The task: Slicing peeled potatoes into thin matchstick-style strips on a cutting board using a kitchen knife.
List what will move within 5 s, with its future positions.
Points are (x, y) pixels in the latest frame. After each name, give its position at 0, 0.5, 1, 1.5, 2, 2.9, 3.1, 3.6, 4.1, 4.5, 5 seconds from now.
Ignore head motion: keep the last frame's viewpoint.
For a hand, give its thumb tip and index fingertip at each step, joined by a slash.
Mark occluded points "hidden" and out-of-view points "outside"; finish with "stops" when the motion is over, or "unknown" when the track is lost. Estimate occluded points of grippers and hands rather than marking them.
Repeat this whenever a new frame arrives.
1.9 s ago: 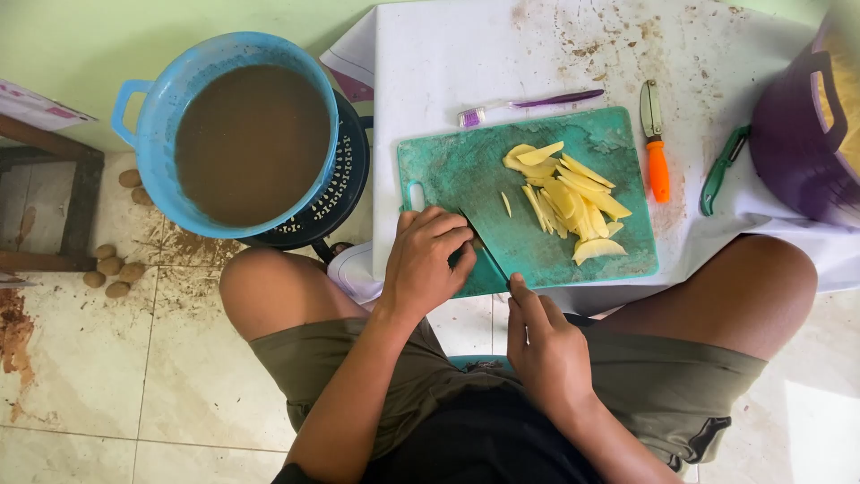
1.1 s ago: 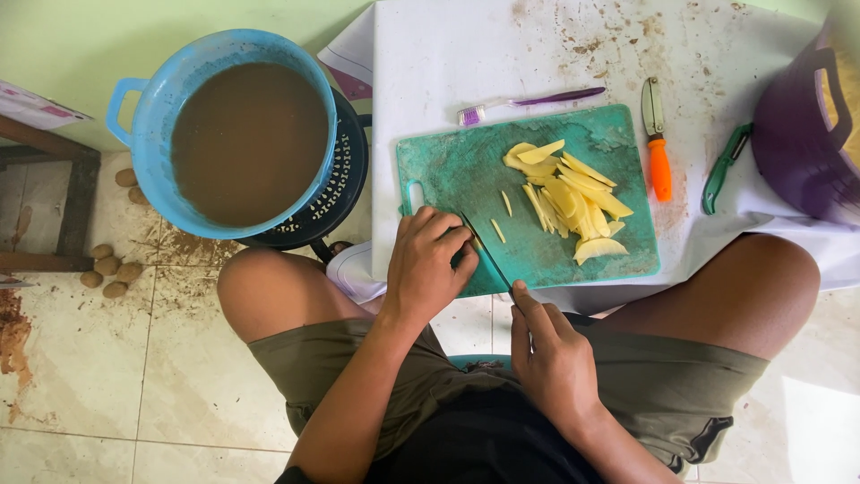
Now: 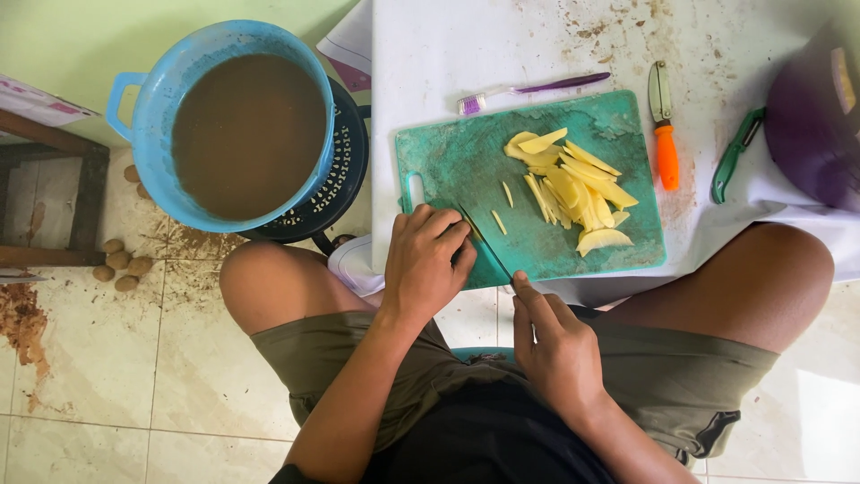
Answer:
black-handled kitchen knife: (504, 268) (509, 263) (502, 267) (519, 260) (525, 262) (551, 256) (548, 259) (552, 254) (529, 263) (514, 275) (511, 270)
potato slice: (469, 226) (467, 227) (466, 229) (481, 224) (497, 218) (518, 200) stops
potato slice: (542, 141) (542, 141) (542, 141) (542, 141) (542, 141) (542, 141) (544, 145) (507, 137) (478, 215) (476, 223) (475, 224)
left hand: (465, 241)/(468, 230) (465, 241)/(466, 232) (464, 241)/(464, 235) (462, 236)/(469, 234) (503, 269)/(499, 222) (506, 169)/(512, 153) (535, 155)/(526, 155) (506, 147)/(516, 139) (500, 247)/(487, 217) (464, 240)/(474, 227) (468, 243)/(473, 233)
right hand: (523, 305)/(520, 278) (527, 299)/(522, 270) (524, 302)/(519, 273) (535, 287)/(530, 269) (547, 294)/(535, 270) (563, 294)/(566, 267) (560, 296)/(562, 269) (567, 291)/(570, 262) (546, 304)/(549, 271) (524, 316)/(527, 274) (526, 312)/(525, 271)

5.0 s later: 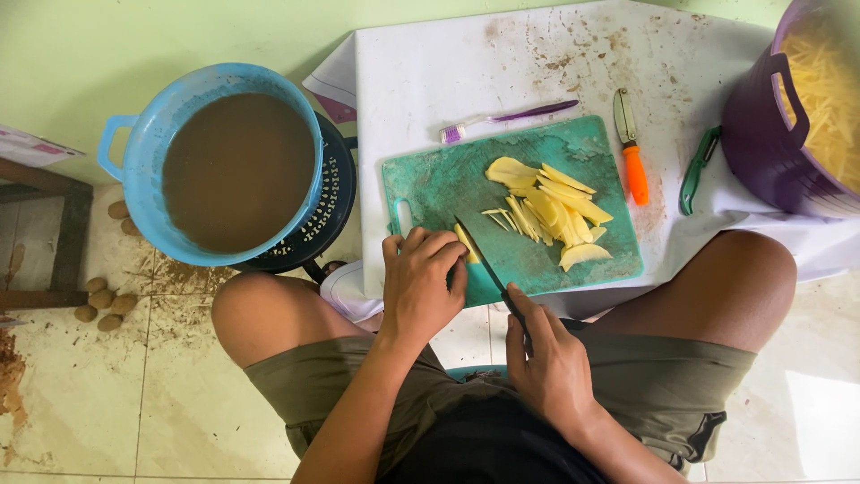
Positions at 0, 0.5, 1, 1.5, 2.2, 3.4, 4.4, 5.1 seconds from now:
black-handled kitchen knife: (501, 286) (496, 287) (491, 288) (490, 288) (507, 273) (495, 284) (495, 288) (483, 282)
right hand: (517, 327)/(514, 287) (509, 329)/(513, 293) (505, 330)/(501, 295) (503, 327)/(501, 288) (523, 314)/(518, 289) (512, 325)/(507, 292) (511, 329)/(505, 294) (503, 319)/(496, 286)

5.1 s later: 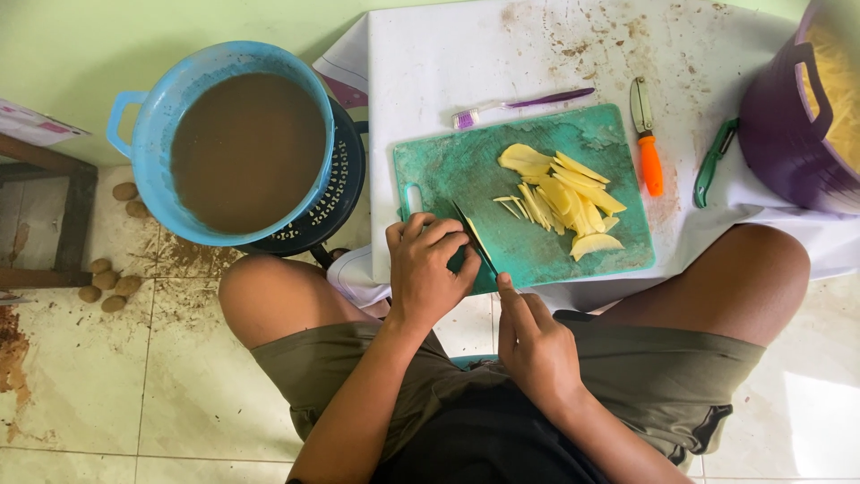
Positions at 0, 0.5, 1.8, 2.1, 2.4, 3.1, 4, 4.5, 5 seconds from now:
black-handled kitchen knife: (492, 270) (520, 266) (574, 255) (579, 254) (577, 253) (573, 254) (533, 271) (518, 266) (520, 261)
potato slice: (476, 238) (501, 236) (522, 230) (522, 230) (522, 230) (522, 230) (522, 230) hidden hidden
potato slice: hidden hidden hidden (523, 166) (526, 161) (521, 164) (459, 230) (484, 235) (480, 234)
left hand: (470, 248)/(467, 245) (482, 248)/(482, 238) (480, 199)/(485, 183) (501, 172)/(509, 156) (506, 161)/(514, 147) (499, 179)/(500, 171) (443, 216)/(450, 200) (472, 238)/(475, 237) (488, 254)/(476, 233)
right hand: (511, 308)/(505, 274) (543, 305)/(530, 281) (581, 289)/(592, 262) (590, 284)/(598, 259) (589, 284)/(594, 258) (583, 281)/(586, 256) (551, 302)/(551, 273) (535, 302)/(532, 272) (541, 300)/(534, 270)

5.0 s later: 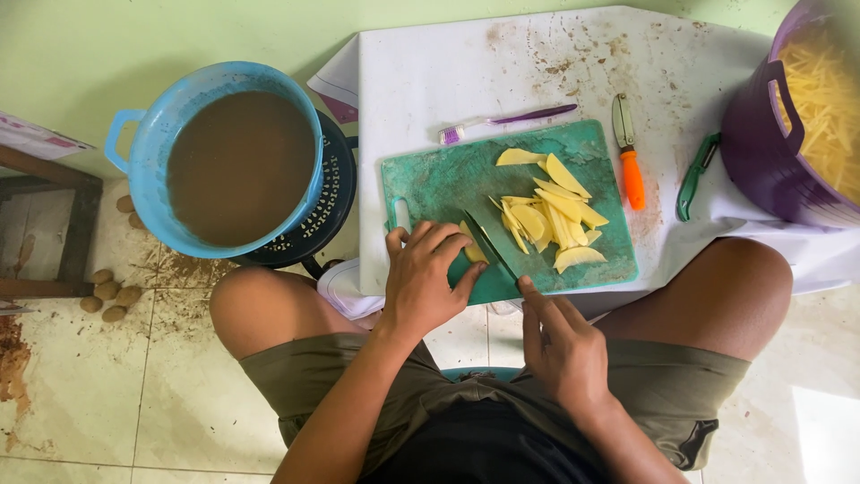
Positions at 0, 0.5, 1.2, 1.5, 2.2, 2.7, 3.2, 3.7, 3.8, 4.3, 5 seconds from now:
black-handled kitchen knife: (512, 272) (499, 283) (494, 284) (491, 273) (500, 281) (494, 274) (493, 273) (512, 266) (504, 271) (493, 276) (498, 277)
left hand: (481, 265)/(469, 244) (469, 260)/(470, 243) (463, 257)/(469, 245) stops
right hand: (533, 310)/(525, 281) (517, 323)/(511, 291) (512, 328)/(507, 291) (508, 313)/(504, 282) (515, 324)/(510, 288) (512, 312)/(506, 283) (510, 315)/(505, 281) (524, 306)/(523, 276) (516, 312)/(516, 279) (509, 318)/(504, 281) (514, 317)/(510, 285)

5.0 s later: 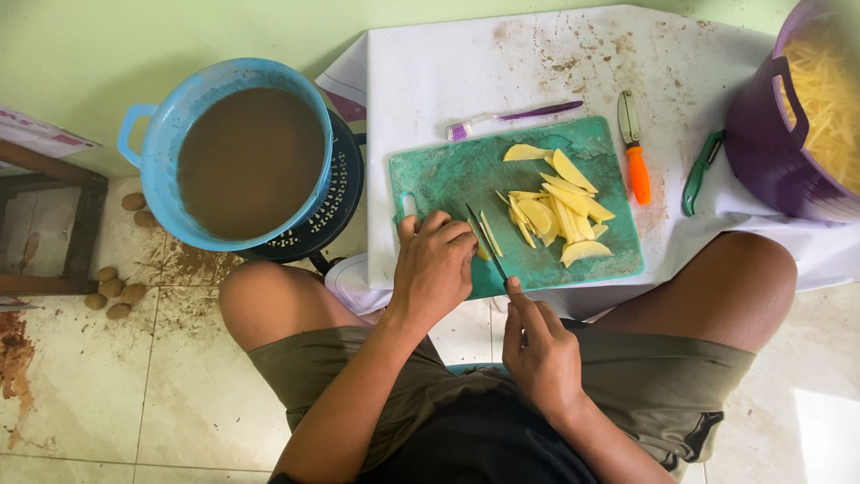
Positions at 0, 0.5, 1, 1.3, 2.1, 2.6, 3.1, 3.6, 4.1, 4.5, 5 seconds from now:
black-handled kitchen knife: (501, 272) (493, 267) (505, 271) (496, 274) (502, 276) (496, 279) (502, 288) (523, 269) (520, 275) (579, 265) (600, 259)
potato slice: (481, 245) (481, 247) (481, 248) (479, 245) (477, 245) (481, 247) (486, 254) (508, 242) (522, 235) stops
left hand: (466, 250)/(472, 248) (462, 249)/(473, 249) (468, 248)/(473, 247) (464, 250)/(473, 243) (465, 253)/(468, 251) (463, 252)/(468, 251) (463, 251)/(468, 248) (496, 260)/(500, 241) (518, 298)/(514, 242) (501, 220)/(512, 194) (540, 193)/(552, 190)
right hand: (517, 312)/(513, 279) (510, 307)/(505, 274) (520, 312)/(517, 278) (514, 316)/(508, 280) (518, 316)/(513, 283) (514, 320)/(508, 284) (523, 328)/(515, 295) (549, 306)/(536, 281) (542, 311)/(528, 284) (581, 293)/(593, 267) (601, 287)/(612, 265)

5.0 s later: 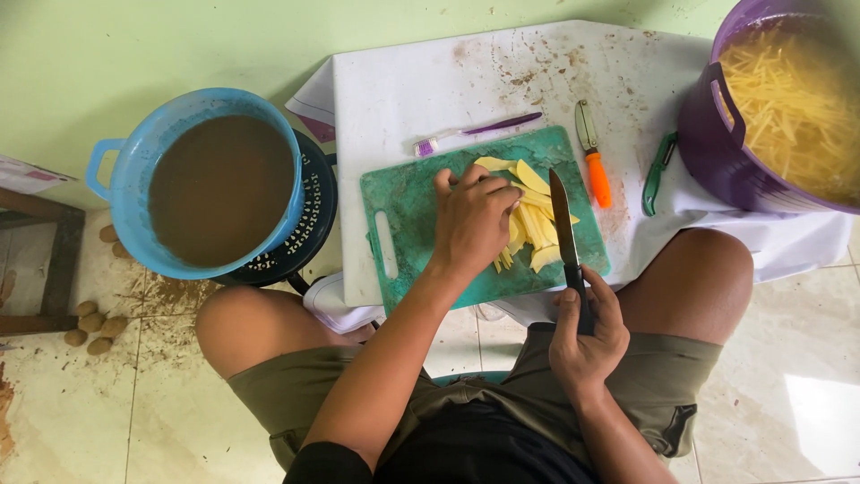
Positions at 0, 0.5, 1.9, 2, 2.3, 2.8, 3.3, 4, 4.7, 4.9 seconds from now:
black-handled kitchen knife: (570, 261) (529, 273) (468, 284) (469, 284) (466, 275) (463, 267) (468, 275) stops
potato slice: (517, 198) (453, 248) (452, 259) stops
left hand: (510, 200)/(521, 196) (432, 238)/(446, 232) (436, 259)/(446, 252) stops
right hand: (572, 287)/(582, 265) (537, 300)/(541, 276) (493, 334)/(478, 291) (494, 335)/(478, 291) (492, 326)/(478, 281) (485, 308)/(465, 272) (489, 323)/(476, 282) stops

